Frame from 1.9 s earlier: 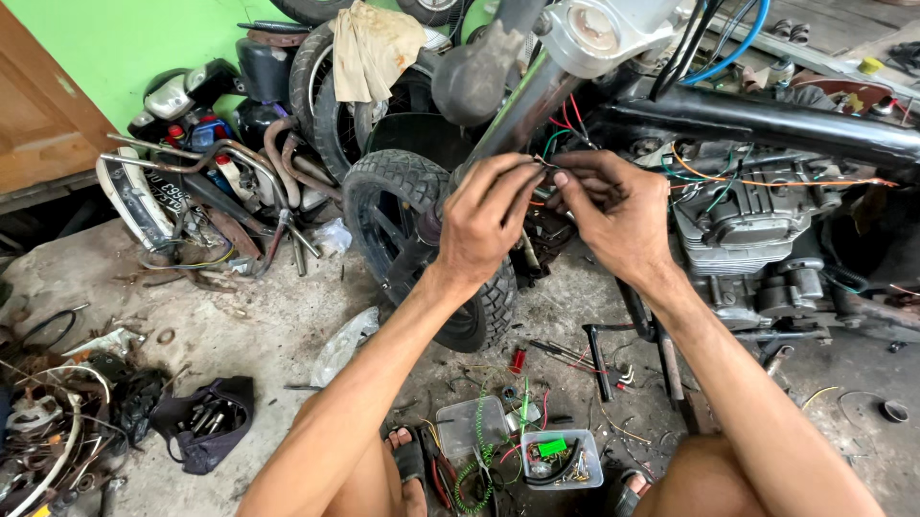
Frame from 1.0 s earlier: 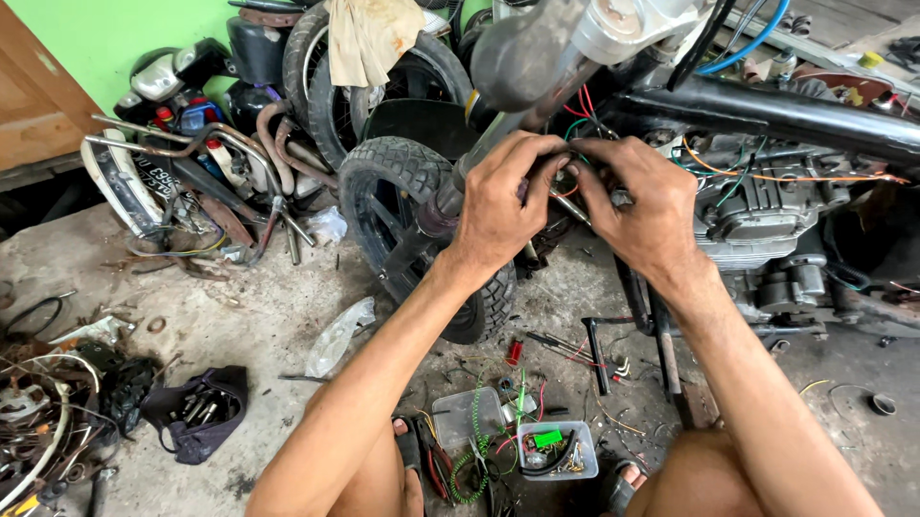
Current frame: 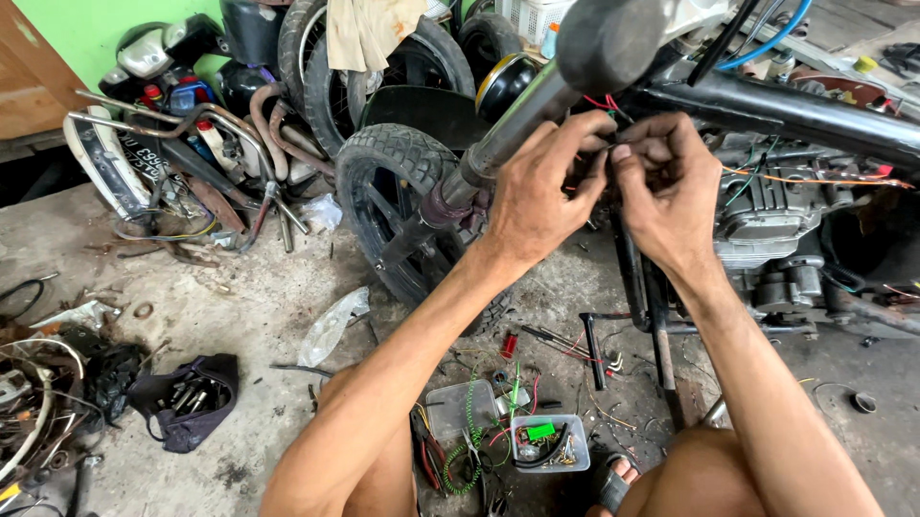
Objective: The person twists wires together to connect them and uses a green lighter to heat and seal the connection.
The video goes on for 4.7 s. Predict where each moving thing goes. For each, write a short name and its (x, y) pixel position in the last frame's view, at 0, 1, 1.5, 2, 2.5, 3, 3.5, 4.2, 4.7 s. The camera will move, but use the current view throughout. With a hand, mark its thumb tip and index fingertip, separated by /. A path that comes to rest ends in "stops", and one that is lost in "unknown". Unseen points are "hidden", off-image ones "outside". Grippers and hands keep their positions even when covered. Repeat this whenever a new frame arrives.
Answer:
bundle of thin colored electrical wires: (611, 142) (620, 159) stops
left hand: (604, 153)/(615, 120) (609, 170)/(613, 154) (612, 171)/(613, 161) (613, 179)/(613, 168) (621, 169)/(644, 122) (609, 165)/(651, 107) (616, 159)/(635, 117) (607, 174)/(602, 157) (615, 166)/(618, 166)
right hand: (630, 148)/(629, 137) (627, 164)/(638, 162) (629, 160)/(626, 153) (626, 158)/(636, 157) (633, 160)/(639, 156) (632, 164)/(638, 168) (635, 170)/(636, 168) (635, 163)/(640, 157) (632, 167)/(634, 162)

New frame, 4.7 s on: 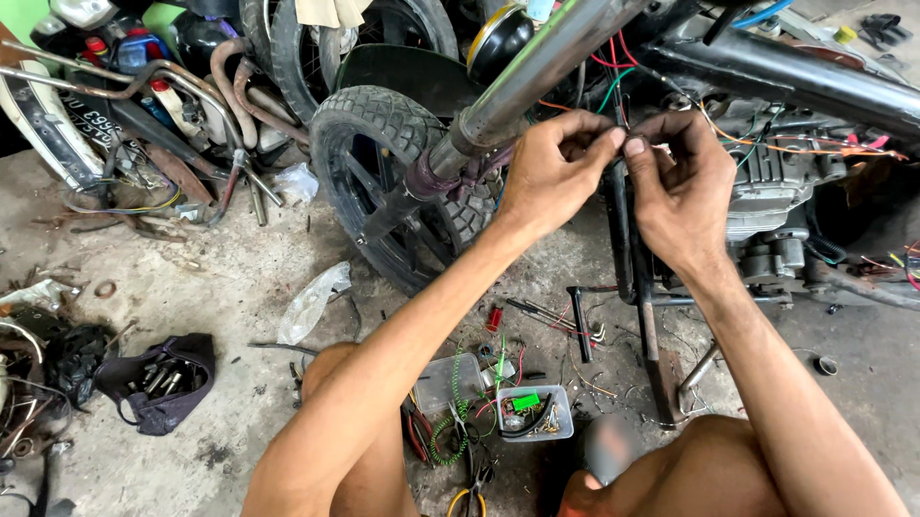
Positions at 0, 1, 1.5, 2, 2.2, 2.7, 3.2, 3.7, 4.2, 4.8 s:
bundle of thin colored electrical wires: (627, 134) (620, 131) (625, 128) (627, 126) (625, 127) (632, 127) (626, 130) (634, 129) (615, 140) (608, 128)
left hand: (619, 136)/(623, 135) (603, 132)/(604, 125) (626, 128)/(612, 124) (642, 119)/(617, 118) (634, 127)/(615, 115) (632, 122)/(622, 104) (621, 131)/(607, 103) (628, 133)/(617, 121) (605, 138)/(612, 132) (594, 117)/(604, 123)
right hand: (638, 136)/(640, 131) (642, 131)/(642, 130) (644, 141)/(637, 141) (641, 139)/(638, 151) (642, 149)/(638, 150) (642, 137)/(645, 122) (636, 138)/(641, 119) (635, 151)/(661, 115) (619, 146)/(642, 131) (607, 133)/(612, 121)

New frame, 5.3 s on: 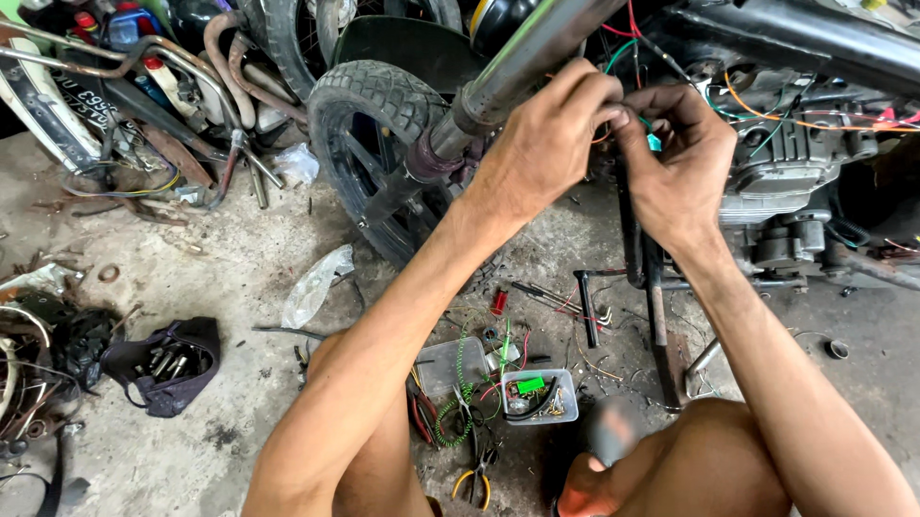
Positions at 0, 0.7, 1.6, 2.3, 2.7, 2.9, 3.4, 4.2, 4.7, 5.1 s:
bundle of thin colored electrical wires: (618, 113) (600, 103) (605, 105) (602, 114) (606, 111) (615, 100) (612, 112) (611, 119) (628, 111) (614, 115)
left hand: (614, 110)/(613, 100) (597, 104)/(592, 98) (594, 118)/(592, 100) (595, 132)/(587, 117) (599, 118)/(588, 118) (615, 110)/(614, 126) (590, 131)/(603, 100) (604, 142)/(600, 112) (613, 112)/(616, 103) (610, 116)/(612, 123)
right hand: (619, 110)/(628, 108) (606, 104)/(596, 107) (607, 106)/(606, 116) (616, 113)/(616, 110) (622, 111)/(617, 118) (630, 121)/(619, 107) (625, 121)/(620, 117) (627, 122)/(621, 118) (624, 122)/(619, 124) (623, 118)/(625, 114)

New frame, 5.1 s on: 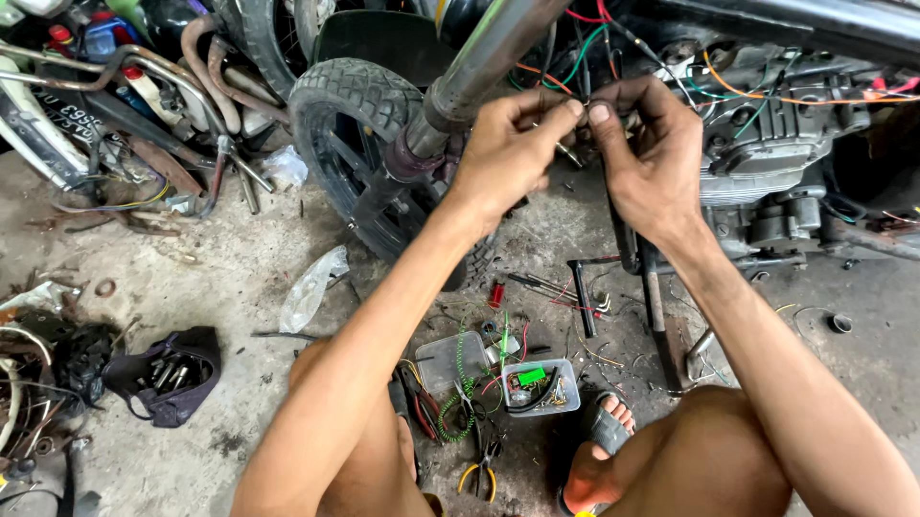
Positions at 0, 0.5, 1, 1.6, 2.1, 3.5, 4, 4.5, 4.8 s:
bundle of thin colored electrical wires: (586, 105) (590, 103) (594, 107) (586, 113) (593, 109) (606, 100) stops
left hand: (582, 106)/(586, 113) (574, 110)/(580, 93) (581, 102)/(583, 93) (576, 126)/(573, 107) (565, 134)/(581, 111) (604, 81)/(617, 83) (600, 81)/(611, 80) stops
right hand: (596, 107)/(597, 103) (595, 108)/(593, 107) (596, 115)/(594, 109) (604, 123)/(600, 115) (606, 114)/(595, 115) (603, 113)/(613, 112) (601, 118)/(598, 105) (605, 111)/(610, 107) (613, 116)/(613, 105)

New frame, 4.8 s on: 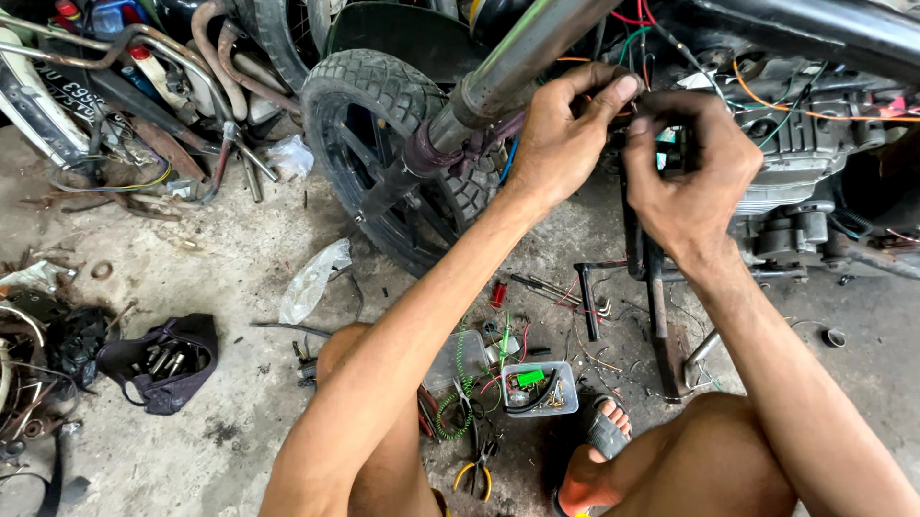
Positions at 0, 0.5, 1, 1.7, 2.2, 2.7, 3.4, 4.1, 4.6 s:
left hand: (632, 82)/(640, 89) (635, 85)/(643, 91) (632, 86)/(640, 94) (634, 85)/(644, 93) (628, 87)/(632, 97) (633, 86)/(637, 96) (599, 103)/(640, 89) (621, 105)/(615, 98) (621, 117)/(620, 124)
right hand: (646, 118)/(647, 107) (640, 109)/(640, 109) (648, 108)/(646, 114) (640, 117)/(650, 117) (623, 122)/(634, 110) (633, 117)/(641, 117) (634, 125)/(644, 113) (623, 127)/(629, 120) (627, 123)/(638, 116)

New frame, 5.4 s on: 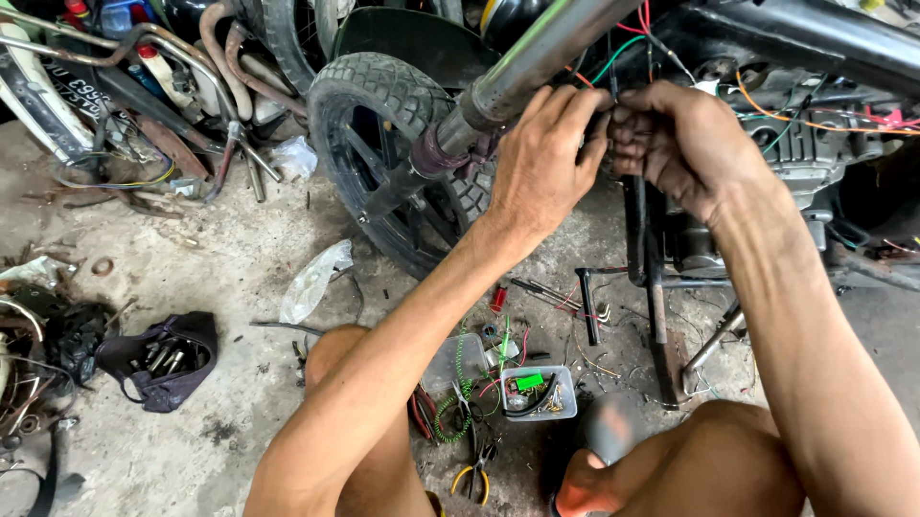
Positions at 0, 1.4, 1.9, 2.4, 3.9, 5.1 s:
bundle of thin colored electrical wires: (612, 105) (635, 106) (634, 103) (626, 116) (627, 98) (613, 111)
left hand: (602, 128)/(600, 106) (629, 106)/(626, 108) (631, 98)/(626, 103) (613, 131)/(622, 117) (618, 110)/(614, 98) (606, 129)/(598, 119)
right hand: (628, 98)/(621, 114) (635, 124)/(634, 124) (637, 115)/(640, 121) (650, 108)/(637, 105) (640, 74)/(642, 77) (629, 85)/(627, 91)

